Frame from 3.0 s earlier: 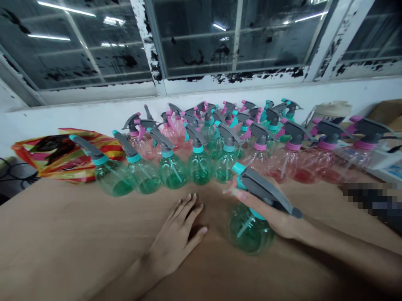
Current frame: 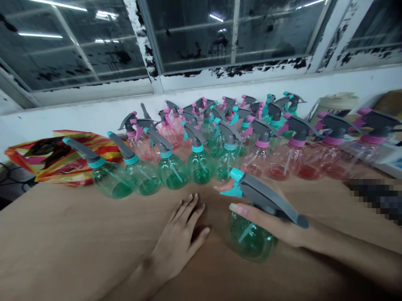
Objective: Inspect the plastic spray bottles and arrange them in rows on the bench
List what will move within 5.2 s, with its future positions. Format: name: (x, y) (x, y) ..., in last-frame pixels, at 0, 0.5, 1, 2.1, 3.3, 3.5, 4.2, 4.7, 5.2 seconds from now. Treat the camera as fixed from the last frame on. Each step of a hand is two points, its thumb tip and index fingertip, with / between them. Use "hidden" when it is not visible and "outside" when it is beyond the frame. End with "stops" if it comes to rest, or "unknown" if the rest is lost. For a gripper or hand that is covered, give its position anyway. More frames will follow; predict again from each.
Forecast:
green spray bottle with grey and teal trigger: (253, 227) (251, 227) (252, 228) (242, 247) (56, 202) (71, 192) (75, 184) stops
green spray bottle with grey and teal trigger: (108, 175) (108, 175) (108, 175) (108, 175) (102, 187) (109, 184) (107, 199) (142, 269) (238, 263)
right hand: (233, 208)/(225, 195) (232, 207)/(220, 186) (233, 204)/(232, 207) (220, 213)/(212, 191) (80, 206)/(106, 175) (85, 195)/(112, 166) (78, 206)/(102, 190) outside/(130, 237) (217, 287)/(201, 208)

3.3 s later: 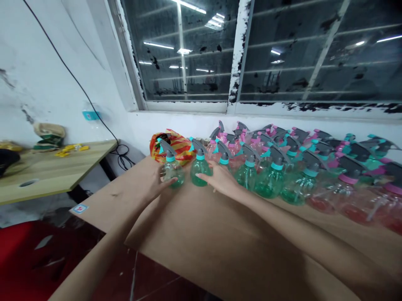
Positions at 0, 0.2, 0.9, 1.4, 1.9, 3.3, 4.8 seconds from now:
green spray bottle with grey and teal trigger: (172, 169) (177, 165) (179, 161) stops
green spray bottle with grey and teal trigger: (200, 168) (200, 168) (198, 178) (240, 232) (336, 258) (346, 230) (344, 231)
left hand: (177, 177)/(168, 165) (180, 174)/(173, 163) (176, 186)/(164, 168) (240, 268)/(229, 211) outside/(323, 238) (277, 218)/(275, 198) (277, 220)/(275, 200)
right hand: (198, 175)/(205, 161) (195, 169)/(205, 156) (191, 175)/(199, 170) (234, 238)/(239, 205) (341, 251)/(317, 200) (330, 209)/(314, 205) (328, 206)/(327, 212)

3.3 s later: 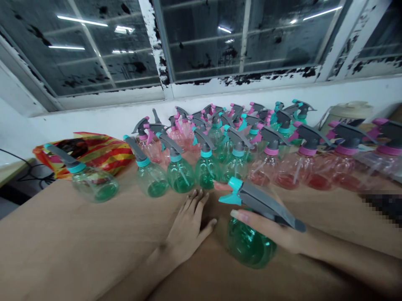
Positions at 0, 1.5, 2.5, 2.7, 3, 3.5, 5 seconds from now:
right hand: (233, 215)/(223, 211) (234, 210)/(235, 216) (236, 214)/(232, 210) (235, 211)/(227, 202) (236, 209)/(233, 214) (235, 210)/(226, 204) (234, 207)/(223, 197)

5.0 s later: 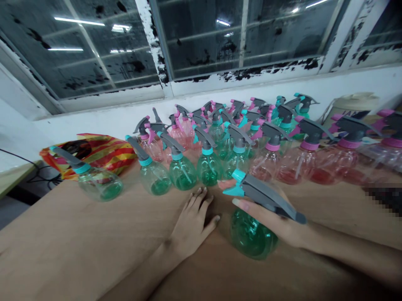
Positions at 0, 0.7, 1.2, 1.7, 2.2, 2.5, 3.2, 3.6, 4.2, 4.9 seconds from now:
green spray bottle with grey and teal trigger: (254, 227) (258, 231) (245, 230) (148, 245) (120, 208) (123, 192) (127, 182) (125, 177) stops
green spray bottle with grey and teal trigger: (153, 174) (153, 174) (153, 174) (153, 174) (153, 174) (153, 174) (154, 180) (152, 213) (213, 273) (263, 241)
left hand: (216, 217)/(214, 198) (216, 217)/(214, 198) (216, 223)/(217, 205) (159, 257)/(145, 223) (116, 218)/(106, 206) (122, 199)/(111, 187) (126, 188)/(113, 177) (133, 248)/(125, 214) outside/(207, 241) (248, 272)/(241, 208)
right hand: (235, 203)/(224, 192) (237, 208)/(237, 213) (229, 209)/(218, 196) (103, 233)/(115, 219) (101, 214)/(112, 196) (141, 184)/(152, 172) (140, 180)/(155, 167) (134, 218)/(158, 190) (185, 291)/(181, 225) (252, 216)/(230, 201)

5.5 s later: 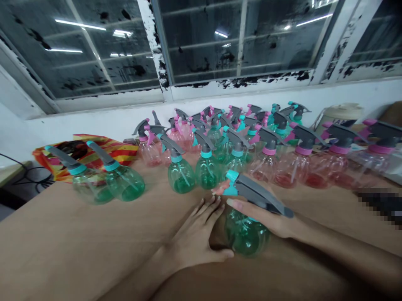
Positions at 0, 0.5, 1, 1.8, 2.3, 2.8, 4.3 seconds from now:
right hand: (232, 202)/(223, 194) (232, 201)/(224, 194) (233, 201)/(220, 181) (233, 200)/(228, 200) (233, 205)/(224, 174) unknown

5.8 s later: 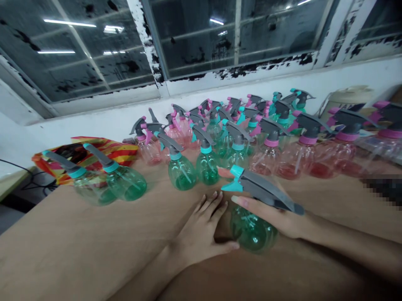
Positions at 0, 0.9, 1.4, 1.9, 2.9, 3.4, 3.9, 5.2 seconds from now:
green spray bottle with grey and teal trigger: (254, 222) (254, 222) (255, 224) (200, 220) (135, 215) (143, 186) (140, 184) (144, 181)
green spray bottle with grey and teal trigger: (180, 169) (180, 169) (180, 169) (180, 169) (180, 169) (180, 169) (180, 169) (196, 199)
right hand: (235, 199)/(237, 203) (235, 201)/(227, 192) (234, 204)/(225, 191) unknown

